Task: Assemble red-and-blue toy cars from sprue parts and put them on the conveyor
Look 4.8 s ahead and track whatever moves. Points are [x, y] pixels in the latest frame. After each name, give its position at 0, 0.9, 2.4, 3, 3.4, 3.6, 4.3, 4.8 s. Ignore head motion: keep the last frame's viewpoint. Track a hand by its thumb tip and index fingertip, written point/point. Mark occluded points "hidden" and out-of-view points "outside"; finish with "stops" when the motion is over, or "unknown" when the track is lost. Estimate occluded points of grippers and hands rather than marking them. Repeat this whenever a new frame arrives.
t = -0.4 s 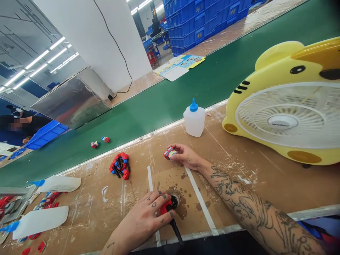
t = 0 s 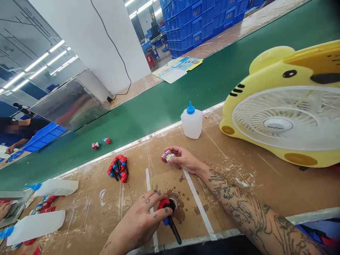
red-and-blue toy car body: [168, 156] [172, 157] [175, 115] stops
red-and-blue toy part with black rod: [166, 212] [164, 153] [170, 114] stops
red-and-blue toy car body: [107, 141] [107, 141] [107, 141] [116, 140] [139, 162] [171, 166] [175, 157] [170, 160]
red-and-blue toy part with black rod: hidden hidden [108, 177] [105, 188] [94, 182] [112, 192] [167, 217] [151, 172]
left hand: [157, 212]/[172, 210] [171, 160]/[163, 149] [105, 184]/[109, 170] [108, 190]/[110, 183] [99, 184]/[102, 178] [110, 196]/[115, 185] [163, 222]/[175, 223] [154, 175]/[153, 166]

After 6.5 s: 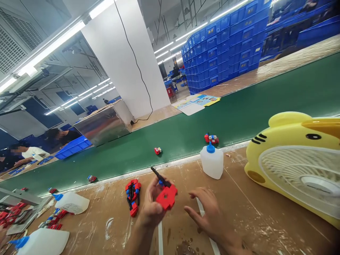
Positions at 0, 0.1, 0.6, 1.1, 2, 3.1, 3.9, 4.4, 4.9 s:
red-and-blue toy car body: [167, 198] [173, 181] [186, 166] [198, 151] stops
red-and-blue toy part with black rod: hidden [166, 170] [174, 147] [194, 150] stops
red-and-blue toy car body: [158, 151] [158, 151] [158, 151] [158, 151] [172, 177] [192, 204] [193, 202] [194, 208] [191, 205]
red-and-blue toy part with black rod: hidden hidden hidden [147, 209] [132, 199] outside [169, 211] [182, 201] [187, 189]
left hand: [163, 204]/[166, 177] [175, 187]/[170, 168] [182, 151]/[179, 146] [134, 206]/[135, 203] [105, 208]/[110, 201] outside [166, 227]/[166, 209] [175, 210]/[177, 201] [187, 216]/[182, 201]
right hand: [186, 205]/[189, 197] [185, 204]/[188, 199] [187, 203]/[192, 209] [182, 198]/[183, 196] [164, 175]/[167, 170] [188, 215]/[185, 195] [191, 210]/[187, 198] [187, 219]/[182, 210] [189, 212]/[178, 202]

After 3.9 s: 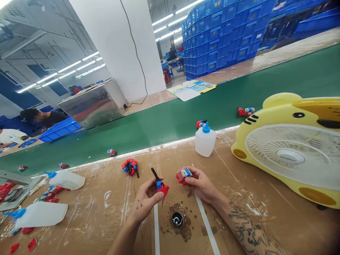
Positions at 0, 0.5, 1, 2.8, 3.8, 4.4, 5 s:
red-and-blue toy car body: [184, 176] [184, 181] [181, 179] [200, 127] stops
red-and-blue toy part with black rod: [161, 186] [172, 178] [178, 168] [197, 125] stops
red-and-blue toy car body: [112, 152] [112, 152] [112, 152] [112, 152] [151, 179] [179, 176] [177, 177]
red-and-blue toy part with black rod: hidden hidden hidden hidden [100, 197] [170, 229] [168, 213]
left hand: [163, 194]/[163, 180] [171, 180]/[172, 174] [180, 184]/[177, 174] [130, 182]/[129, 172] [112, 197]/[115, 189] [168, 233]/[178, 236] [168, 220]/[172, 209]
right hand: [185, 179]/[181, 171] [181, 187]/[177, 180] [183, 182]/[174, 174] unknown

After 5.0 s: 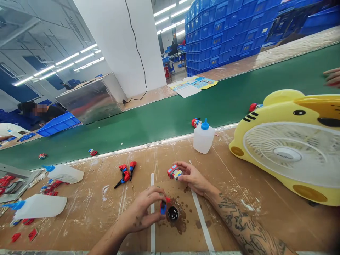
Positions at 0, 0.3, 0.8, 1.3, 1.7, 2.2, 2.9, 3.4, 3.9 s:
red-and-blue toy car body: [174, 172] [173, 172] [176, 169] [168, 136] [169, 135] stops
red-and-blue toy part with black rod: [164, 206] [156, 176] [165, 165] [166, 129] [169, 127] [167, 131] stops
red-and-blue toy car body: [93, 152] [93, 152] [93, 152] [93, 152] [93, 152] [93, 152] [93, 152] [128, 144] [178, 156]
red-and-blue toy part with black rod: [123, 170] [123, 170] [123, 170] [123, 170] [123, 170] [121, 167] [117, 164] [118, 166] [113, 165]
left hand: [164, 213]/[168, 203] [161, 181]/[159, 173] [180, 174]/[173, 163] [170, 137]/[167, 131] [172, 130]/[169, 128] [126, 167]/[127, 165] [112, 164]/[117, 162] [118, 169]/[118, 165] [117, 165]/[119, 161]
right hand: [179, 179]/[175, 165] [177, 179]/[174, 166] [177, 175]/[177, 166] [178, 168]/[180, 156] [178, 168]/[178, 167] [175, 170]/[177, 170] [120, 153]/[124, 154] [107, 153]/[109, 151] [160, 163]/[160, 157]

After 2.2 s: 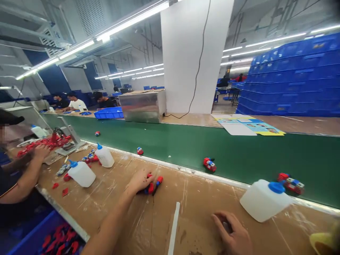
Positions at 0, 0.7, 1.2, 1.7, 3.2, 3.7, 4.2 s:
red-and-blue toy car body: [140, 151] [140, 151] [144, 152] [205, 198] [218, 216] [219, 203] hidden
red-and-blue toy part with black rod: [149, 174] [147, 169] [147, 171] [145, 169] [203, 205] [211, 190] [201, 159]
left hand: [155, 178]/[155, 176] [142, 167]/[146, 168] [144, 174]/[146, 170] [149, 172]/[150, 168] [216, 221]/[212, 205] [232, 210]/[223, 189] [209, 162]/[206, 158]
right hand: [215, 217]/[215, 218] [155, 161]/[157, 163] [142, 154]/[143, 153] [200, 198]/[200, 189] [224, 229]/[222, 211] [222, 217]/[231, 205] [216, 215]/[217, 213]

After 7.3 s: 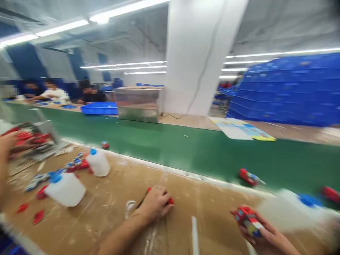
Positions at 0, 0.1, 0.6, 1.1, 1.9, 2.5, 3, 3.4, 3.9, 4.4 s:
red-and-blue toy car body: [248, 220] [278, 249] outside outside [284, 253] outside [263, 224] [242, 195] [226, 173] [226, 173]
red-and-blue toy part with black rod: [169, 201] [179, 210] [190, 228] [172, 219] outside [252, 240] [258, 208] [221, 164] [220, 168] [220, 168]
left hand: [173, 208]/[171, 203] [178, 215]/[182, 211] [187, 235]/[192, 228] [167, 221]/[169, 218] outside outside/[247, 231] [271, 230]/[258, 201] [226, 169]/[221, 166] [192, 183]/[187, 171] [156, 207]/[159, 199]
right hand: [271, 237]/[250, 218] outside/[260, 227] outside/[260, 239] outside/[268, 235] outside/[267, 238] outside/[262, 241] [269, 248]/[282, 227] [260, 243]/[257, 230] [256, 242]/[252, 241] unknown

